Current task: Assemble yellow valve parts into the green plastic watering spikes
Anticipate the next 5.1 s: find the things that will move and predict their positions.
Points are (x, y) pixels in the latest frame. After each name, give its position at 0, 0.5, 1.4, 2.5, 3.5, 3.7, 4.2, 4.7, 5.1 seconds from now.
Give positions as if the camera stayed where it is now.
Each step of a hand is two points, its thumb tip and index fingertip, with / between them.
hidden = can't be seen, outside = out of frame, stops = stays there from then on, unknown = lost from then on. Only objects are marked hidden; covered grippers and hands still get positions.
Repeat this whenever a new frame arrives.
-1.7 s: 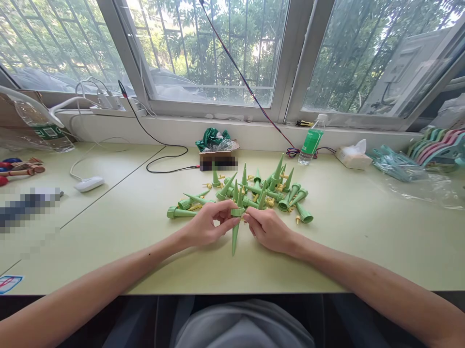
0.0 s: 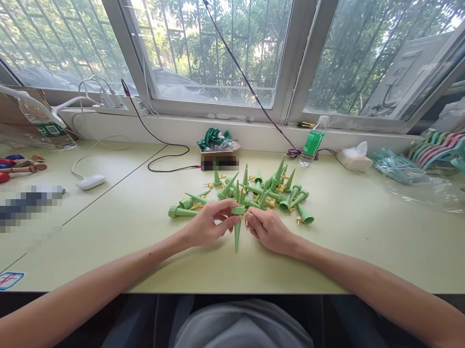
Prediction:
yellow valve body: (246, 219) (245, 210) (248, 221) (244, 216) (245, 221) (245, 222) (246, 225) (246, 221) (245, 221)
left hand: (241, 218)/(239, 214) (241, 207)/(235, 212) (243, 224)/(241, 220) (240, 210)/(238, 220) (243, 219)/(241, 213) stops
right hand: (246, 213)/(251, 229) (244, 218)/(243, 214) (247, 211)/(254, 233) (246, 218)/(250, 223) (243, 216)/(251, 235) (242, 217)/(252, 234) stops

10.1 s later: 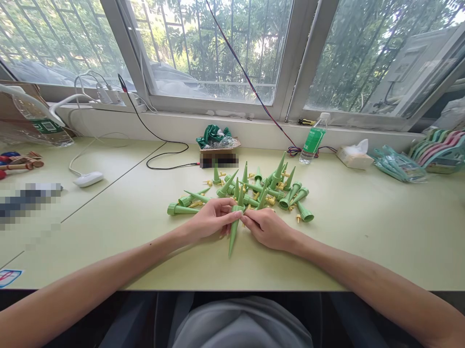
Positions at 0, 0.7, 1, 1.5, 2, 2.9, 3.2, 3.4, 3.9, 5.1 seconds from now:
yellow valve body: hidden (245, 222) (244, 221) (247, 211) stops

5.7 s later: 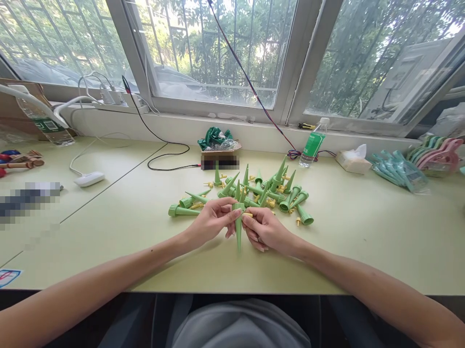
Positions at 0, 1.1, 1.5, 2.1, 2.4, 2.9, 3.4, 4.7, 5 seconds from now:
green plastic watering spike: (238, 223) (246, 216) (247, 219) (246, 220) (246, 220) (246, 218) (245, 219) (242, 228) (244, 231)
left hand: (244, 212)/(241, 209) (242, 211)/(243, 208) (241, 213)/(244, 210) (243, 214)/(247, 212) (243, 213)/(248, 211) (241, 212)/(246, 210) (244, 211)/(241, 210) (246, 243)/(230, 254) (232, 212)/(230, 218)
right hand: (240, 215)/(250, 228) (242, 220)/(250, 224) (240, 228)/(251, 228) (245, 224)/(252, 232) (246, 223)/(252, 233) (246, 221)/(253, 232) (259, 208)/(262, 218) (281, 181)/(293, 195) (278, 185)/(291, 196)

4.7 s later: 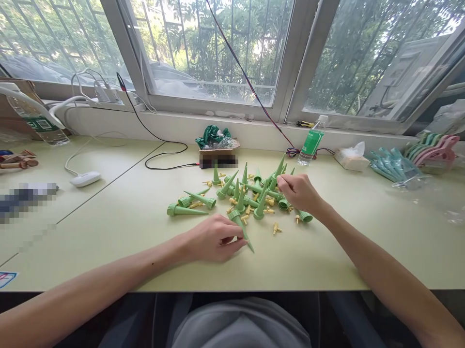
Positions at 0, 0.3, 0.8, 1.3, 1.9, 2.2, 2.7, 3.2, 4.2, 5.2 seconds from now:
yellow valve body: (244, 219) (245, 220) (245, 220) (245, 220) (245, 220) (245, 220) (245, 220) (245, 220) (245, 220) (247, 210)
small yellow valve plug: hidden hidden hidden hidden (242, 216) (242, 213) (245, 212) (247, 211) (250, 207) (252, 204)
left hand: (245, 242)/(230, 253) (231, 211)/(229, 217) (227, 210)/(230, 214) (227, 209)/(223, 214) (243, 219)/(238, 221) (246, 214)/(238, 219) (245, 216)/(240, 220) (244, 218)/(246, 216) (237, 207)/(235, 215) (239, 209)/(236, 210)
right hand: (279, 179)/(291, 193) (277, 183)/(290, 194) (274, 184)/(287, 196) (276, 184)/(287, 199) (247, 223)/(242, 216) (250, 223)/(243, 220) (247, 220)/(244, 219) (252, 217)/(248, 216) (255, 209)/(253, 209) (258, 205)/(254, 205)

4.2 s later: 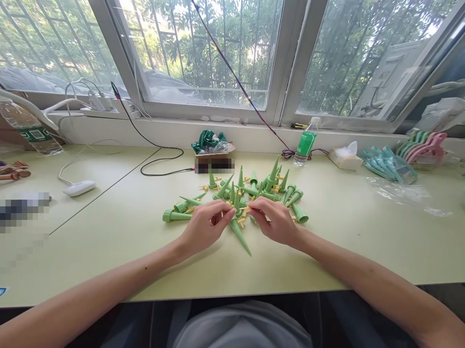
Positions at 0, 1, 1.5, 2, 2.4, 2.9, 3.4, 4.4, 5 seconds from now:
green plastic watering spike: (237, 232) (236, 222) (234, 217) (233, 217) (233, 219) (234, 221) stops
yellow valve body: (242, 222) (243, 214) (242, 212) (240, 211) (240, 211) stops
left hand: (233, 211)/(231, 219) (235, 212)/(232, 214) (232, 209)/(231, 209) (231, 208)/(230, 208) (232, 209)/(231, 209) (233, 210)/(231, 211) stops

